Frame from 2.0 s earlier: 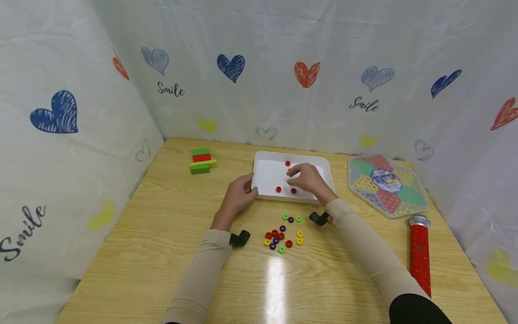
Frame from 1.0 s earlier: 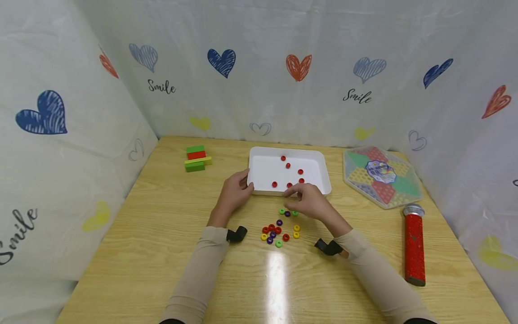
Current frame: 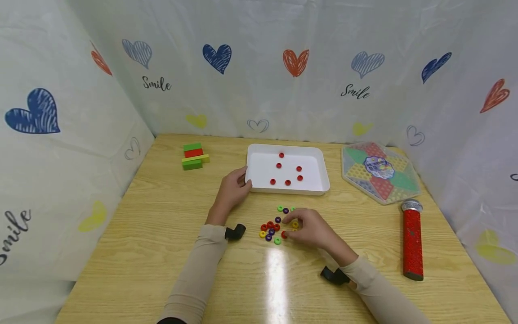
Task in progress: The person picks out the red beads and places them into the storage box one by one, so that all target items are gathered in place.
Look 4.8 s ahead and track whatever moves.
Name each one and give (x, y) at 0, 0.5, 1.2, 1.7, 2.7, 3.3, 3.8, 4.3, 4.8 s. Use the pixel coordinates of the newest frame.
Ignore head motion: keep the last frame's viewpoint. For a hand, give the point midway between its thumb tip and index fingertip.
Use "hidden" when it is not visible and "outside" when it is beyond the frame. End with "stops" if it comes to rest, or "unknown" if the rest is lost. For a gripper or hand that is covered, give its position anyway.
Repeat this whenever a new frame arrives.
red ring bead: (284, 235) (284, 234) (286, 220) (288, 194) (286, 173) stops
right hand: (282, 233) (281, 238) (283, 224) (285, 198) (282, 175) (281, 175) (281, 176) (283, 175) (285, 191)

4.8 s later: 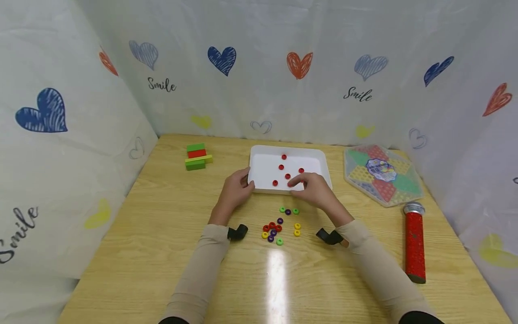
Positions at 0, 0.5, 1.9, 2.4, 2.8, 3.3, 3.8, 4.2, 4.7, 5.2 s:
red ring bead: (278, 229) (278, 229) (278, 228) (278, 217) (276, 193) (272, 178) stops
right hand: (287, 192) (280, 215) (274, 232) (275, 221) (272, 196) (268, 180) (267, 177) (267, 175) (266, 175) (271, 180)

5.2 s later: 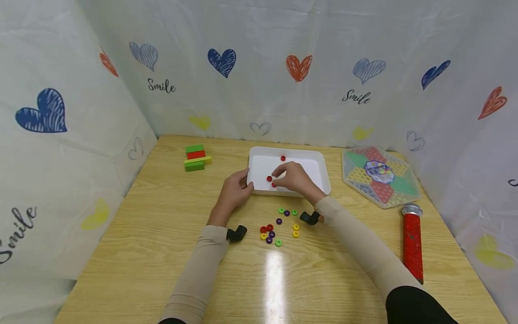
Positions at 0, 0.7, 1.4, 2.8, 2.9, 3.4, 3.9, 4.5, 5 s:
red ring bead: (270, 228) (270, 228) (270, 228) (271, 205) (270, 200) (269, 178) (270, 174) stops
right hand: (270, 181) (270, 197) (267, 222) (265, 208) (265, 203) (265, 182) (266, 175) stops

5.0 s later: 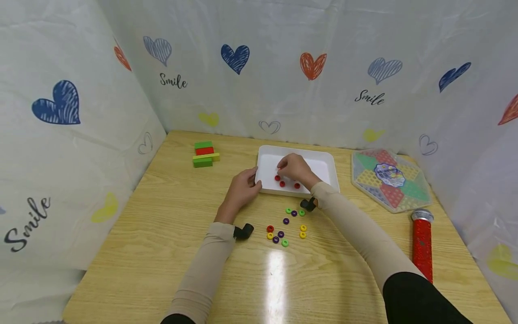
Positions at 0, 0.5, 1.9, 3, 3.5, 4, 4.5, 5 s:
red ring bead: (270, 229) (270, 229) (270, 229) (271, 225) (276, 209) (283, 189) (286, 177) (287, 179)
right hand: (276, 171) (278, 170) (265, 224) (265, 231) (272, 213) (279, 193) (283, 178) (284, 180)

